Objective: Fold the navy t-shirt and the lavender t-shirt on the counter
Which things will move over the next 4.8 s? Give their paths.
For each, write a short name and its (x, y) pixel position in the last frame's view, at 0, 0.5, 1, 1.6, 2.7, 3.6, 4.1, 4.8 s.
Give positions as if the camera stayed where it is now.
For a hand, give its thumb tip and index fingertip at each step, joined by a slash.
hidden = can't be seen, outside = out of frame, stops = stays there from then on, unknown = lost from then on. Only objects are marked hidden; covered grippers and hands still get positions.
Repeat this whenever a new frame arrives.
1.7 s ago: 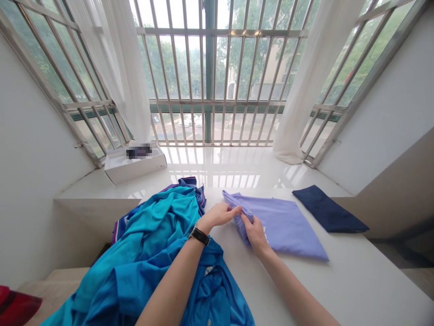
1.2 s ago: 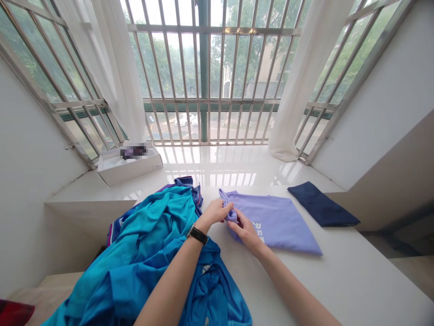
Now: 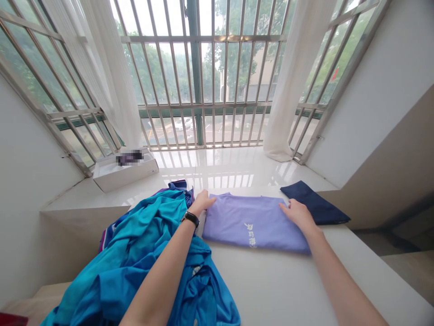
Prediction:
lavender t-shirt: (252, 222) (250, 222) (250, 223) (253, 215) (261, 233) (253, 227) stops
left hand: (216, 201)/(210, 195) (218, 201)/(212, 195) (219, 200)/(216, 196) (219, 193)/(215, 193) (222, 236)/(229, 238) (304, 245)/(302, 246) (308, 247)/(305, 246) (312, 260)/(309, 258)
right hand: (281, 204)/(286, 205) (278, 209)/(289, 215) (273, 206)/(277, 207) (280, 197)/(280, 193) (327, 259)/(314, 250) (322, 245)/(316, 237) (312, 247)/(310, 244) (304, 220)/(304, 224)

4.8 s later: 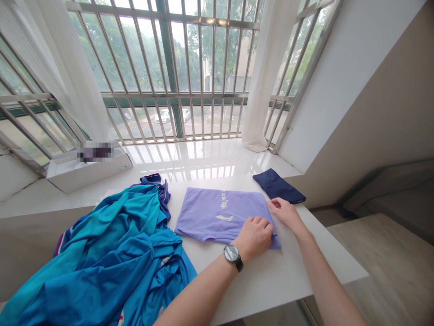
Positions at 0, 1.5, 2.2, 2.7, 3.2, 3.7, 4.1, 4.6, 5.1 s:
lavender t-shirt: (225, 215) (230, 217) (224, 216) (230, 216) (233, 218) (238, 216) (242, 216) stops
left hand: (271, 235)/(269, 233) (203, 197)/(199, 197) (184, 222)/(179, 218) (185, 222)/(184, 218) (189, 222)/(189, 216) (203, 222)/(206, 214) (212, 227)/(215, 220) (211, 232)/(219, 229) (212, 232)/(218, 230)
right hand: (268, 202)/(269, 206) (256, 195)/(258, 201) (241, 182)/(242, 185) (182, 195)/(190, 193) (191, 198)/(192, 189) (211, 193)/(206, 181) (214, 191)/(217, 187) (220, 189)/(220, 187) (216, 189)/(218, 196)

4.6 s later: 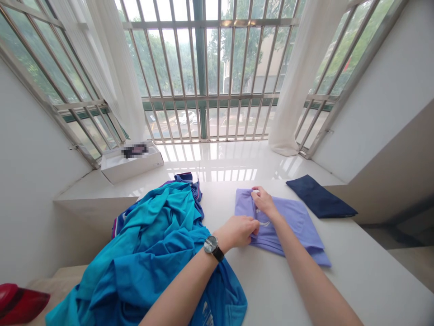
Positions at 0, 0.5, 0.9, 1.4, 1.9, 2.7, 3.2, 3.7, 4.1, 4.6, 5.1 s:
right hand: (252, 193)/(252, 191) (248, 192)/(250, 200) (252, 192)/(252, 201) (248, 193)/(253, 199) (251, 194)/(255, 201) (250, 194)/(253, 195) (249, 191)/(253, 194) (249, 194)/(250, 194) (250, 192)/(250, 191) (252, 194)/(254, 193) (253, 195)/(255, 194)

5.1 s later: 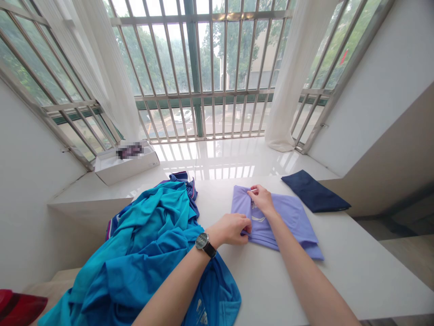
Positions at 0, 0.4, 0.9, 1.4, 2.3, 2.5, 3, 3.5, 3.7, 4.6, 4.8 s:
lavender t-shirt: (277, 220) (276, 219) (276, 220) (276, 224) (267, 233) (266, 234) (264, 228) (262, 225) (261, 225) (251, 212) (250, 211)
left hand: (246, 237)/(248, 234) (252, 212)/(249, 198) (259, 224)/(249, 193) (260, 232)/(251, 197) (238, 208)/(239, 203) (250, 213)/(247, 199) (256, 221)/(254, 201) (275, 286)/(278, 243) (269, 272)/(276, 241) (255, 244)/(257, 223) (255, 242)/(253, 227)
right hand: (249, 192)/(250, 191) (250, 192)/(253, 192) (238, 193)/(239, 187) (238, 197)/(241, 188) (259, 193)/(260, 194) (255, 194)/(254, 186) (255, 193)/(257, 184) (256, 199)/(255, 190) (258, 206)/(257, 195) (253, 205)/(252, 194) (253, 207)/(252, 195)

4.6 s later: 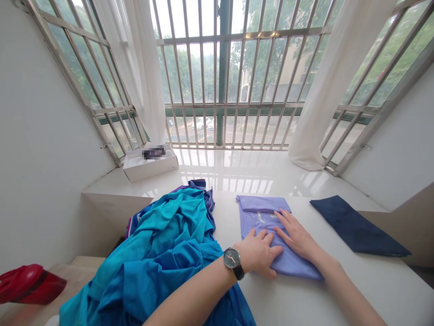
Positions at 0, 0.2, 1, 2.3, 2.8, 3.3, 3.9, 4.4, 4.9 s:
lavender t-shirt: (273, 235) (273, 235) (273, 235) (274, 234) (274, 234) (274, 234) (271, 225) (274, 228) (271, 228)
left hand: (280, 277)/(282, 251) (279, 274)/(277, 254) (280, 277)/(278, 271) (278, 276)/(275, 269) (278, 276)/(272, 261) (277, 268)/(272, 261) (266, 237)/(267, 238) (266, 229)/(263, 233) (244, 215)/(243, 224)
right hand: (276, 227)/(274, 214) (275, 229)/(275, 216) (277, 231)/(274, 219) (277, 232)/(273, 223) (277, 233)/(272, 223) (279, 233)/(273, 228) (297, 260)/(287, 245) (297, 244)/(290, 240) (293, 237)/(292, 238)

